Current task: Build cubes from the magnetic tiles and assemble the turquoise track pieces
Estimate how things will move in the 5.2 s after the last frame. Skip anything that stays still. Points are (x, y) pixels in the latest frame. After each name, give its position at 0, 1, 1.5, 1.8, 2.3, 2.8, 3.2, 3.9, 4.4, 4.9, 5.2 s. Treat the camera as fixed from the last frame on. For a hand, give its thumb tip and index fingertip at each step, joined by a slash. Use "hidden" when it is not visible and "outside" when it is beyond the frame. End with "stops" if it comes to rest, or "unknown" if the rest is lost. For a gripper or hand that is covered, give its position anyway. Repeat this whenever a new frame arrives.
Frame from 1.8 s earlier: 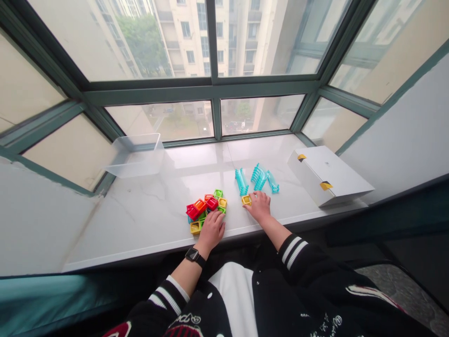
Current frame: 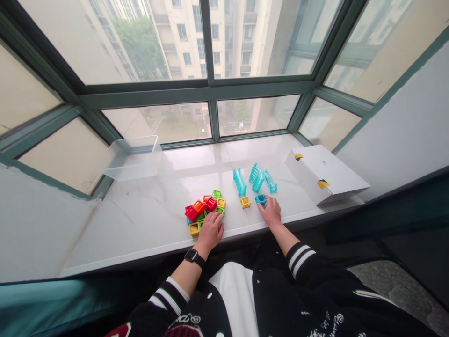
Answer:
red magnetic cube: (192, 213) (192, 213) (191, 213) (194, 214) (193, 212) (194, 215) (193, 218) (215, 217) (228, 221) (230, 220) (231, 218)
left hand: (221, 224)/(226, 215) (219, 221)/(223, 214) (194, 215)/(190, 207) (196, 217)/(196, 207) (195, 215)/(196, 209) (196, 217)/(197, 211) (196, 219)/(197, 213) (214, 220)/(213, 206) (229, 228)/(225, 213) (229, 225)/(226, 216) (231, 224)/(225, 216)
right hand: (260, 203)/(264, 196) (244, 223)/(240, 218) (244, 223)/(240, 219) (245, 223)/(240, 219) (245, 224)/(240, 220) (245, 224)/(240, 221) (245, 224)/(240, 221) (241, 218)/(239, 212) (229, 228)/(227, 216) (234, 226)/(228, 214) (229, 227)/(228, 210)

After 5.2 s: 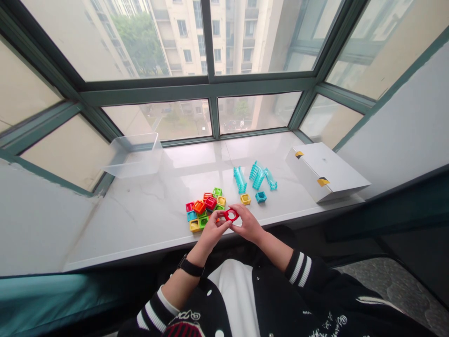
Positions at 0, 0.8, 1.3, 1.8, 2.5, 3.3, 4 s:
red magnetic cube: (231, 214) (284, 189) (278, 193) (276, 194) (276, 194) hidden hidden
left hand: (231, 220)/(226, 213) (213, 222)/(214, 217) (208, 225)/(210, 220) stops
right hand: (229, 223)/(228, 206) (277, 193)/(287, 183) (274, 198)/(279, 188) (273, 198)/(278, 189) (273, 196)/(273, 186) (262, 198)/(258, 194) (264, 195)/(261, 191)

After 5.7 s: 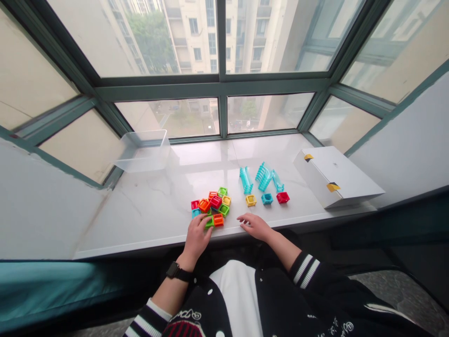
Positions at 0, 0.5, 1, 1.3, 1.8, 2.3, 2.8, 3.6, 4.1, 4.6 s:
green magnetic cube: (224, 210) (224, 210) (224, 211) (225, 213) (226, 213) (227, 213) (226, 214) (227, 214) (228, 217) (237, 218)
left hand: (210, 226)/(212, 218) (216, 226)/(219, 216) (220, 226)/(224, 215) stops
right hand: (242, 225)/(237, 221) (233, 228)/(226, 213) (229, 224)/(225, 213) (230, 223)/(225, 214) (230, 222)/(227, 216) (230, 221)/(228, 217) (230, 223)/(226, 216) (229, 222)/(228, 218) (231, 223)/(231, 221) (236, 226)/(242, 221)

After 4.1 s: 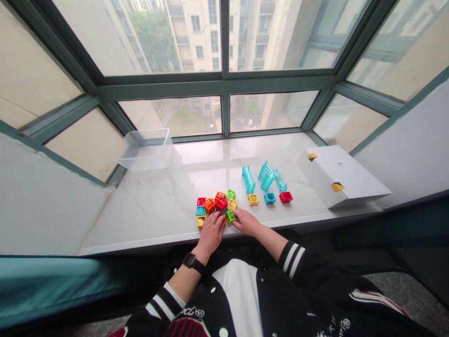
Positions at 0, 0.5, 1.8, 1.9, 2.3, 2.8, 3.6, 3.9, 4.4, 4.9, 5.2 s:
green magnetic cube: (231, 216) (239, 217) (233, 219) (233, 219) (254, 213) (260, 213) stops
left hand: (223, 224)/(227, 216) (222, 223)/(226, 215) (234, 217)/(231, 214) (235, 217)/(232, 214) (226, 217)/(226, 212) (216, 219)/(216, 216) stops
right hand: (233, 222)/(234, 220) (239, 225)/(245, 220) (234, 228)/(230, 209) (234, 228)/(231, 210) (251, 219)/(253, 207) (257, 219)/(260, 209) (256, 220)/(260, 209) (255, 220)/(260, 206) (254, 209)/(255, 200) (247, 211)/(250, 201) (248, 210)/(248, 200)

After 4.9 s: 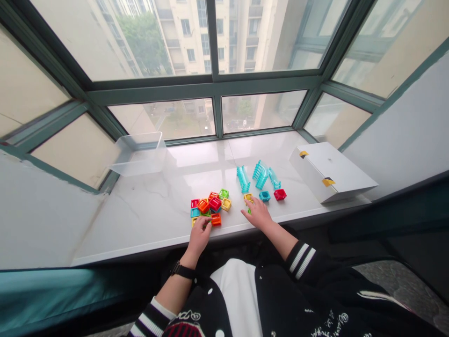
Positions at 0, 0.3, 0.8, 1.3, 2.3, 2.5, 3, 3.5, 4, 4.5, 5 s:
orange magnetic cube: (216, 219) (216, 219) (216, 220) (216, 220) (234, 208) (238, 210) (227, 214) (239, 206) (263, 199) (272, 207) (269, 208)
left hand: (210, 223)/(213, 220) (210, 223)/(212, 220) (211, 224)/(212, 219) (211, 224)/(213, 218) (214, 222)/(214, 214) (223, 220)/(220, 209) (230, 220)/(225, 210) (239, 213)/(236, 201) (225, 215)/(224, 203) (208, 216)/(207, 209) (197, 219)/(196, 215)
right hand: (243, 210)/(246, 200) (244, 209)/(244, 200) (222, 229)/(218, 221) (218, 225)/(216, 215) (239, 213)/(239, 203) (243, 214)/(241, 205) (235, 218)/(235, 205) (235, 214)/(238, 196) (259, 204)/(263, 192) (270, 212)/(273, 202) (266, 213)/(269, 204)

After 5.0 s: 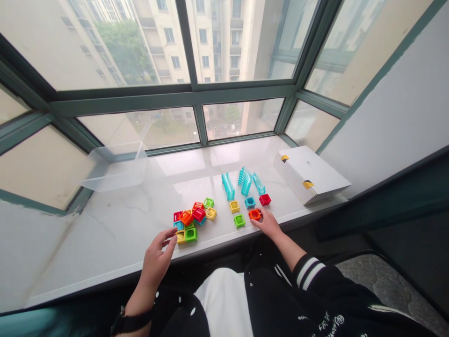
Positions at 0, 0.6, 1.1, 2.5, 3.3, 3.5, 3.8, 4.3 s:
green magnetic cube: (190, 234) (190, 234) (190, 234) (190, 234) (190, 234) (190, 234) (191, 236) (200, 238)
left hand: (177, 237)/(177, 231) (177, 237)/(178, 232) (177, 238)/(178, 233) (178, 241)/(180, 237) (186, 249)/(188, 234) stops
right hand: (252, 220)/(255, 210) (253, 220)/(255, 209) (255, 216)/(257, 205) (248, 212)/(248, 203) (204, 241)/(198, 234) (201, 243)/(195, 233) (199, 249)/(193, 238) (205, 246)/(202, 239)

